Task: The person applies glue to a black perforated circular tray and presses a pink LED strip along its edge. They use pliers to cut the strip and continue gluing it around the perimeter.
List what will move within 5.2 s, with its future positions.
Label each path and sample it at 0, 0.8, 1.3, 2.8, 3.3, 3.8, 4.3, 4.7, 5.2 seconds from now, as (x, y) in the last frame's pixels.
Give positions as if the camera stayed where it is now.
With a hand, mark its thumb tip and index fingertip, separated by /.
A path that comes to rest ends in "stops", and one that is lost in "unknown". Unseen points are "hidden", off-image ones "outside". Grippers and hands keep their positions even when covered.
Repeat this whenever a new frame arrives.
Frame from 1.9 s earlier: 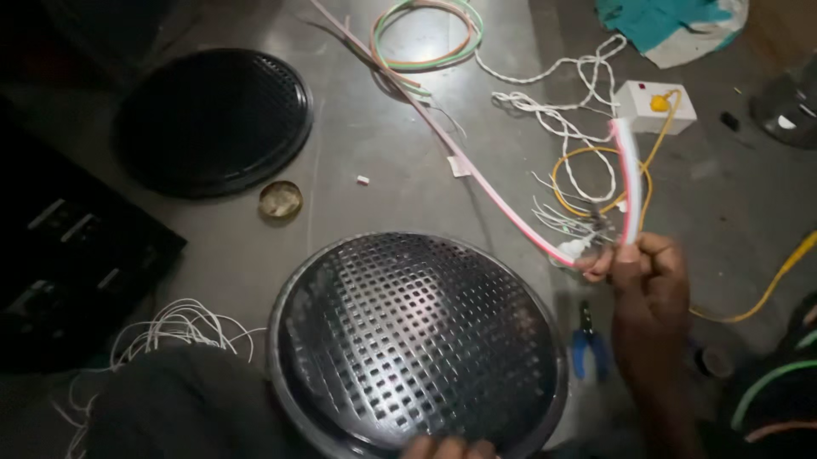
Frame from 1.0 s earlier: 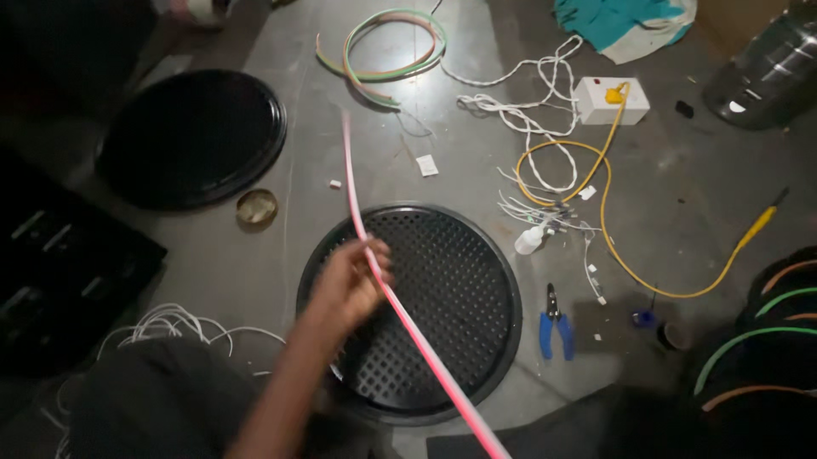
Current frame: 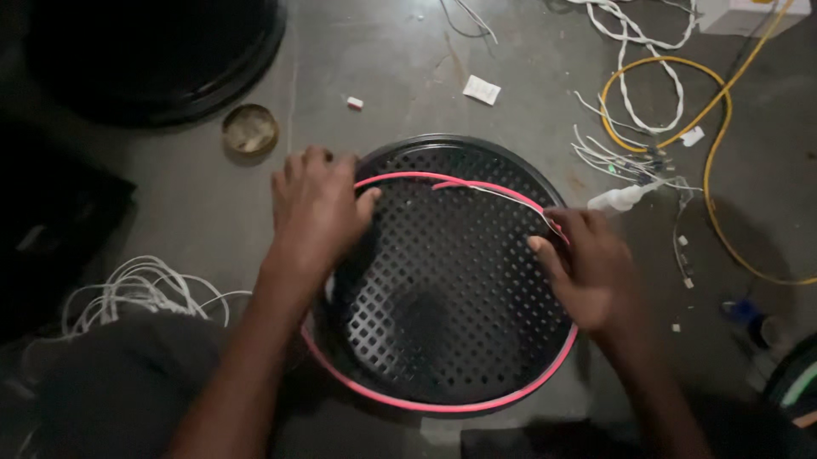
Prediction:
black perforated round tray: (447, 278) (440, 244) (433, 239) (456, 268) stops
pink LED strip: (434, 408) (536, 293) (535, 287) (333, 318) (333, 299) (313, 209) (321, 212) (309, 193) (303, 196)
white glue bottle: (618, 199) (618, 199) (618, 199) (618, 199) (618, 199) (618, 199) (618, 199) (618, 199) (607, 143)
left hand: (372, 196)/(352, 162) (366, 119)/(357, 113) (368, 117)/(347, 106) (335, 205)/(331, 202) (370, 109)/(368, 99) (411, 149)/(416, 136) (444, 137)/(467, 126) (434, 121)/(465, 111) (448, 117)/(461, 113)
right hand: (535, 245)/(549, 213) (548, 216)/(562, 206) (542, 211)/(568, 219) (591, 225)/(600, 215) (627, 306)/(627, 263) (558, 315)/(552, 285) (550, 225)/(577, 240) (576, 174)/(608, 148) (590, 112)/(594, 91)

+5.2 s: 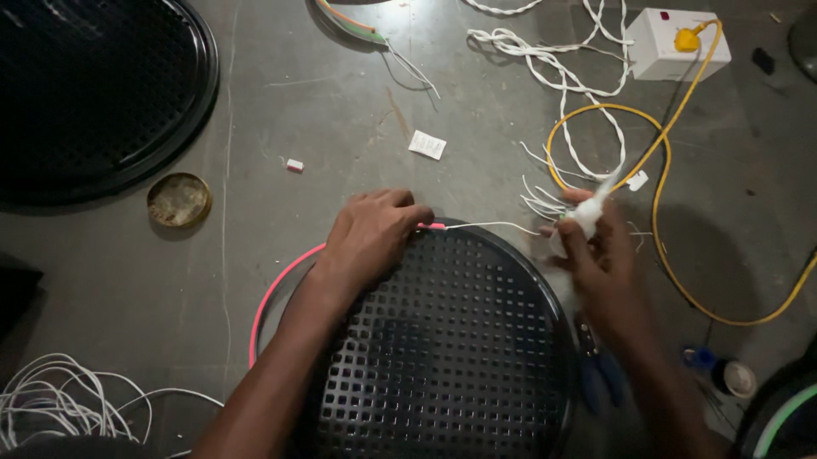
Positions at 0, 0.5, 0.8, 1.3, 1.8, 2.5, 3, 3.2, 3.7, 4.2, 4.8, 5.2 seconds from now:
pink LED strip: (255, 329) (256, 335) (258, 339) (257, 343) (256, 346) (261, 346) (265, 344) (265, 344) (264, 339) (265, 336) (263, 328) (268, 325)
white glue bottle: (582, 219) (553, 243) (541, 249) (522, 246) (517, 243) (522, 246) (538, 246) (540, 246) (552, 241) (559, 239) (565, 229) (563, 231)
left hand: (416, 225)/(430, 219) (410, 227)/(439, 219) (411, 228)/(438, 220) (408, 234)/(437, 224) (415, 233)/(437, 224) (413, 238)/(437, 228) (413, 241)/(441, 229) (412, 243)/(441, 229) (413, 240)/(441, 224) (420, 237)/(445, 225) (406, 234)/(439, 223) (412, 235)/(443, 223)
right hand: (565, 225)/(567, 199) (554, 262)/(554, 229) (550, 267)/(543, 235) (543, 268)/(526, 232) (550, 278)/(525, 230) (545, 280)/(532, 234) (545, 266)/(544, 235) (545, 266)/(542, 233) (550, 256)/(557, 224) (555, 252)/(564, 220) (564, 247)/(566, 222) (563, 246)/(567, 224)

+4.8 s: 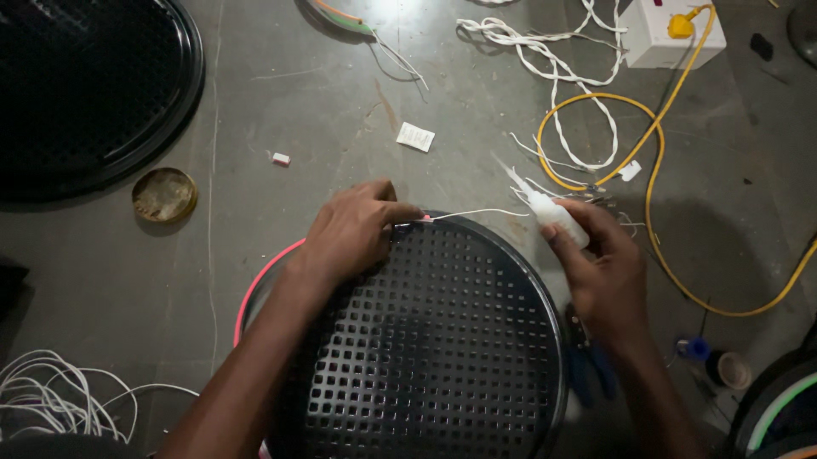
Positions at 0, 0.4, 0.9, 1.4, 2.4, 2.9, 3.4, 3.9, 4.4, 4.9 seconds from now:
white glue bottle: (553, 217) (552, 219) (551, 220) (550, 226) (551, 223) (548, 226) (545, 232) (543, 235) (556, 235) (556, 235)
left hand: (388, 224)/(422, 212) (394, 224)/(425, 212) (397, 224)/(427, 212) (403, 228)/(431, 217) (396, 224)/(420, 212) (403, 228)/(422, 213) (413, 227)/(425, 215) (409, 222)/(424, 215) (406, 224)/(421, 217) (391, 227)/(411, 214)
right hand: (549, 233)/(552, 208) (548, 233)/(553, 210) (548, 231)/(552, 209) (545, 234)/(549, 212) (547, 237)/(551, 215) (542, 237)/(542, 218) (535, 240)/(550, 227) (533, 246)/(553, 225) (556, 268)/(572, 263) (427, 224)/(427, 218)

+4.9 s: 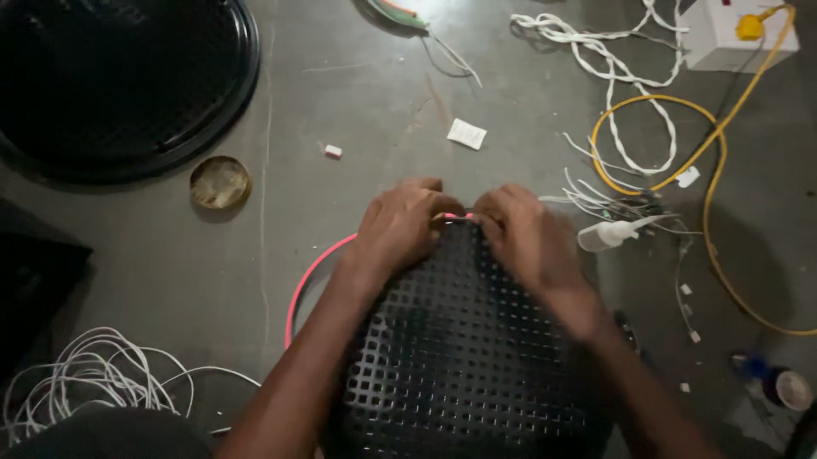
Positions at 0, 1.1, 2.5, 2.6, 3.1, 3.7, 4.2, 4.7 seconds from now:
pink LED strip: (290, 319) (288, 325) (282, 326) (282, 332) outside outside outside outside
white glue bottle: (606, 235) (606, 235) (606, 235) (606, 235) (606, 235) (606, 235) (562, 262) (605, 242)
right hand: (480, 219)/(479, 212) (478, 220)/(477, 210) outside outside outside outside/(561, 435) (576, 287)/(553, 251) (590, 263)/(602, 244)

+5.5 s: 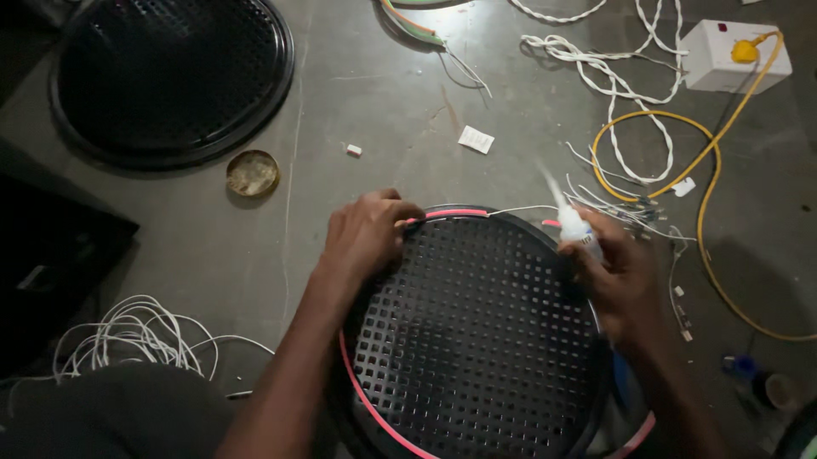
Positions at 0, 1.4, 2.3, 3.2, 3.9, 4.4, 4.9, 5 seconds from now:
pink LED strip: (415, 448) (387, 444) (395, 449) (381, 412) (386, 429) outside outside outside
white glue bottle: (577, 233) (484, 227) (632, 246) (625, 257) (615, 253) stops
left hand: (409, 226)/(421, 214) (393, 226)/(411, 222) (408, 228)/(419, 225) stops
right hand: (571, 244)/(572, 218) (496, 244)/(481, 211) (625, 262)/(639, 232) (612, 265)/(633, 247) (666, 286)/(675, 284) (743, 338)/(767, 336) (604, 335)/(617, 331) (598, 354)/(611, 350)

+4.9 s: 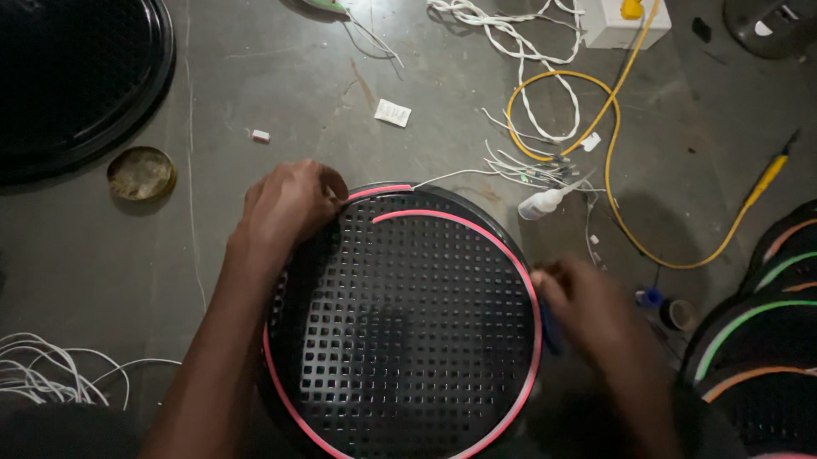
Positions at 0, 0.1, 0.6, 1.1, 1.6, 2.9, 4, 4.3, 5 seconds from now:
black perforated round tray: (397, 321) (397, 321) (397, 321) (397, 321) (397, 321) (387, 308) (386, 307) (379, 312) (367, 290)
pink LED strip: (338, 451) (339, 454) outside outside outside (325, 450) (397, 457) outside (256, 406)
white glue bottle: (541, 204) (541, 204) (541, 204) (541, 204) (541, 204) (541, 204) (541, 204) (541, 204) (542, 186)
left hand: (335, 200)/(341, 192) (336, 201)/(340, 193) (343, 232)/(347, 211) (339, 356)/(319, 278) outside (252, 224)/(250, 212) (224, 283)/(211, 274) (249, 226)/(243, 213) (258, 207)/(280, 180)
right hand: (537, 276)/(548, 271) (534, 295)/(546, 291) (529, 333)/(543, 328) (520, 385)/(553, 364) (496, 439)/(552, 400) (515, 309)/(530, 314) (518, 316)/(536, 302) (498, 292)/(523, 278) (521, 199)/(541, 175)

